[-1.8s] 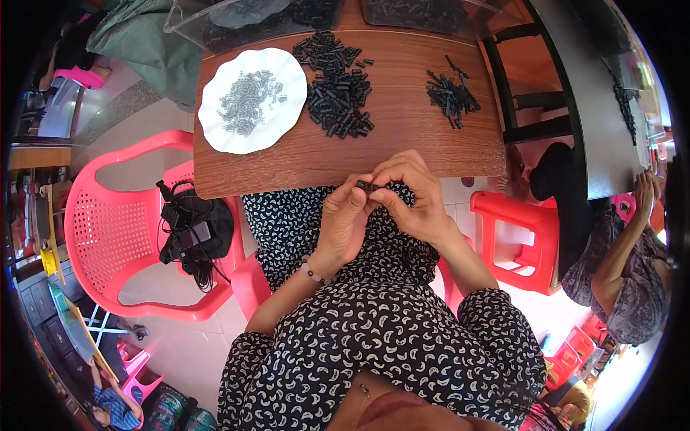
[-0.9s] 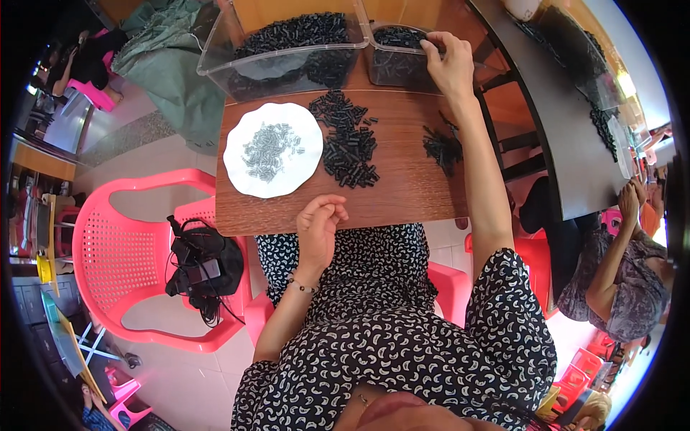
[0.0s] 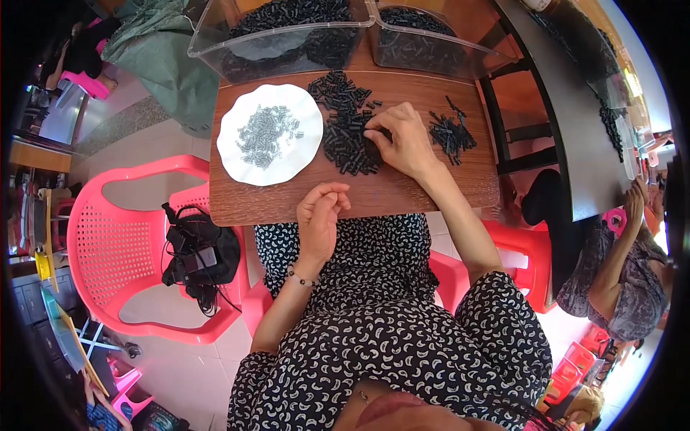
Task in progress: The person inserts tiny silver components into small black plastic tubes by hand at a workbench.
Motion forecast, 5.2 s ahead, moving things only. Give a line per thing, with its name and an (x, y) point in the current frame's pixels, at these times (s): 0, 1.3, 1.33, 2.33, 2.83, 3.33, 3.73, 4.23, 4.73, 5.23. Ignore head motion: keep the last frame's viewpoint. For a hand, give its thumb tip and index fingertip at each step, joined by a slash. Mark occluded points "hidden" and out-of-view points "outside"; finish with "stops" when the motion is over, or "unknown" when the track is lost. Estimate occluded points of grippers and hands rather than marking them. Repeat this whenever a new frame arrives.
tiny silver spring: hidden hidden hidden hidden hidden (309, 145) (342, 189) hidden hidden hidden
left hand: (333, 194)/(344, 186) (327, 189)/(338, 184) (329, 189)/(339, 185) (338, 191)/(349, 185) (340, 193)/(350, 187) (321, 187)/(334, 176) (326, 190)/(340, 181) (338, 191)/(351, 184) (337, 194)/(349, 191) (340, 194)/(352, 193)
right hand: (373, 134)/(376, 127) (336, 151)/(331, 142) (330, 147)/(325, 137) (289, 144)/(286, 135) (287, 140)/(287, 137) (318, 150)/(311, 130) (358, 191)/(352, 171) (361, 195)/(356, 175) (398, 110)/(396, 104) (387, 108)/(387, 100)

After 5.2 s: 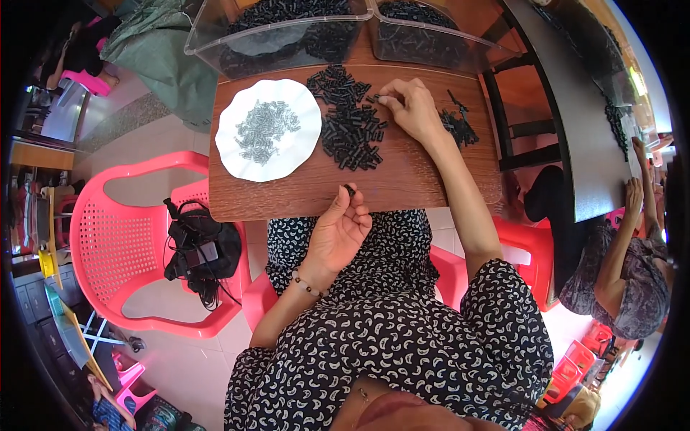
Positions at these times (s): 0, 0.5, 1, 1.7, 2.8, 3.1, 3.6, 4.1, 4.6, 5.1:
small black plastic tube: (349, 191) (356, 183) (359, 188) (362, 192) (368, 204) (370, 207) (371, 209) (370, 211) (368, 205) (375, 200)
small black plastic plunger: (377, 97) (379, 168) (373, 195) (371, 197) hidden hidden hidden hidden hidden hidden
left hand: (339, 189)/(351, 188) (348, 186)/(363, 175) (350, 191)/(362, 183) (353, 195)/(364, 189) (359, 208)/(372, 202) (362, 209)/(374, 206) (362, 211)/(375, 206) (361, 213)/(376, 207) (358, 211)/(371, 195) (360, 201)/(377, 190)
right hand: (387, 101)/(387, 93) (389, 171)/(386, 165) (380, 200)/(379, 194) (376, 205)/(376, 197) (378, 210)/(377, 187) (375, 219)/(364, 198) (375, 217)/(364, 202) (374, 216)/(363, 204) (383, 218)/(383, 196) (383, 210)/(386, 201)

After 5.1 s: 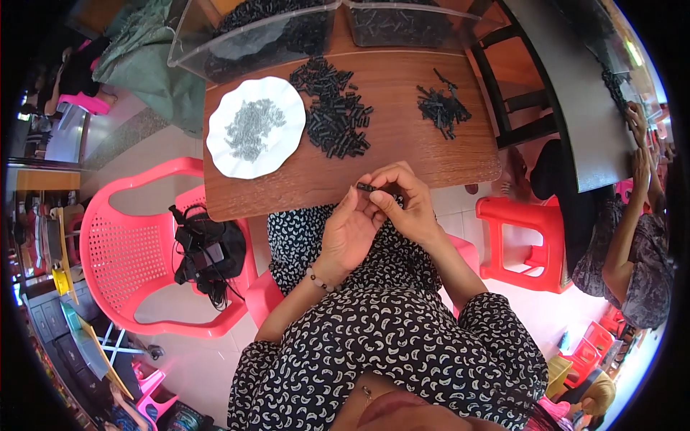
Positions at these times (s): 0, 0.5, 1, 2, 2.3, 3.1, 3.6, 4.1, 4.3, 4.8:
small black plastic tube: hidden hidden hidden (355, 153) (344, 169) hidden hidden hidden hidden hidden
left hand: (350, 190)/(367, 178) (318, 168)/(331, 164) (323, 172)/(336, 169) (347, 174)/(347, 157) (342, 178)/(340, 161) (322, 172)/(330, 163) (323, 172)/(331, 164) (262, 145)/(258, 134) (265, 142)/(256, 132) (262, 137)/(257, 132)
right hand: (373, 197)/(376, 188) (413, 35)/(419, 30) (392, 46)/(392, 37) (369, 156)/(368, 145) (355, 172)/(353, 160) (277, 135)/(271, 132) (269, 128)/(269, 126) stops

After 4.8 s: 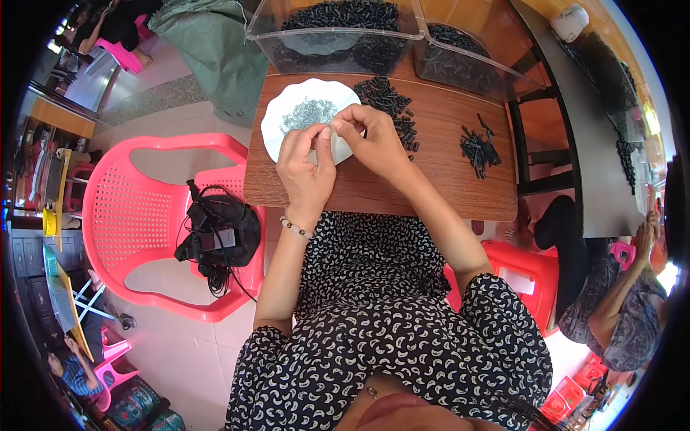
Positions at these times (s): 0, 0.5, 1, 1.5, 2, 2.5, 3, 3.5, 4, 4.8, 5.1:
small black plastic tube: hidden hidden hidden (382, 169) (394, 182) (397, 192) (403, 198) (394, 190) stops
left hand: (329, 133)/(325, 127) (319, 126)/(317, 126) (329, 130)/(332, 127) (370, 163)/(382, 158) (385, 179)/(395, 172) (389, 188)/(400, 180) (394, 195)/(406, 199) (386, 189)/(394, 187) (387, 191)/(397, 191) stops
right hand: (334, 123)/(338, 127) (333, 118)/(333, 114) (341, 124)/(345, 122) (402, 179)/(407, 173) (406, 191)/(411, 182) (411, 198)/(413, 186) (417, 206)/(420, 195) (424, 159)/(426, 153) (406, 110)/(412, 108) (424, 108)/(421, 107) (420, 110)/(417, 107)

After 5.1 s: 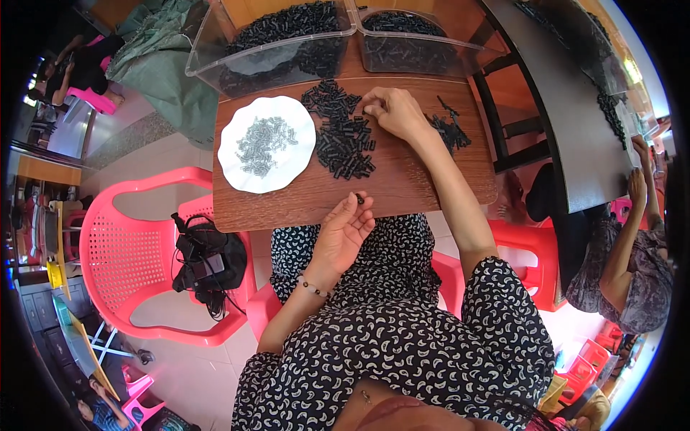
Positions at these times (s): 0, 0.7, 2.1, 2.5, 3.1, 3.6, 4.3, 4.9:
small black plastic tube: (359, 198) (351, 197) (363, 206) (365, 209) (365, 214) (366, 222) (369, 226) (369, 229)
small black plastic plunger: (364, 112) (370, 157) (372, 214) (372, 216) (371, 222) hidden hidden hidden
left hand: (348, 197)/(362, 196) (341, 199)/(354, 192) (352, 206)/(364, 203) (355, 208)/(366, 207) (358, 215)/(370, 211) (363, 224)/(373, 219) (360, 226)/(370, 224) (360, 230)/(372, 229)
right hand: (374, 105)/(372, 103) (377, 165)/(379, 154) (376, 220)/(380, 217) (374, 226)/(380, 221) (373, 228)/(382, 227) (372, 233)/(382, 232) (372, 241)/(362, 218) (373, 242)/(365, 218)

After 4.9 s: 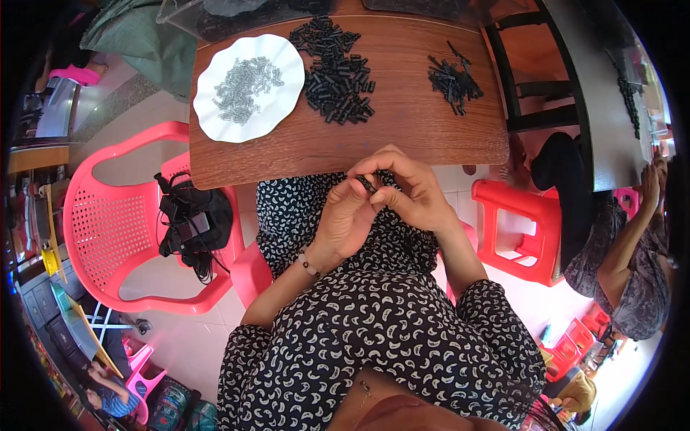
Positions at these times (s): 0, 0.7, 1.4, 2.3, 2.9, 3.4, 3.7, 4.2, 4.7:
small black plastic tube: (365, 183) (369, 190) (371, 179) (399, 85) hidden hidden hidden hidden hidden
small black plastic tube: hidden hidden hidden hidden hidden (372, 86) (372, 91) (346, 138) (314, 150)
left hand: (355, 184)/(369, 183) (359, 193)/(369, 191) (358, 186)/(372, 175) (346, 156)/(360, 151) (341, 153)/(357, 150) unknown
right hand: (370, 198)/(361, 170) (371, 199)/(364, 178) (379, 201)/(381, 167) (413, 95)/(418, 85) outside (386, 93)/(381, 80) (386, 96)/(387, 86) (365, 142)/(363, 132) (291, 96)/(284, 90)

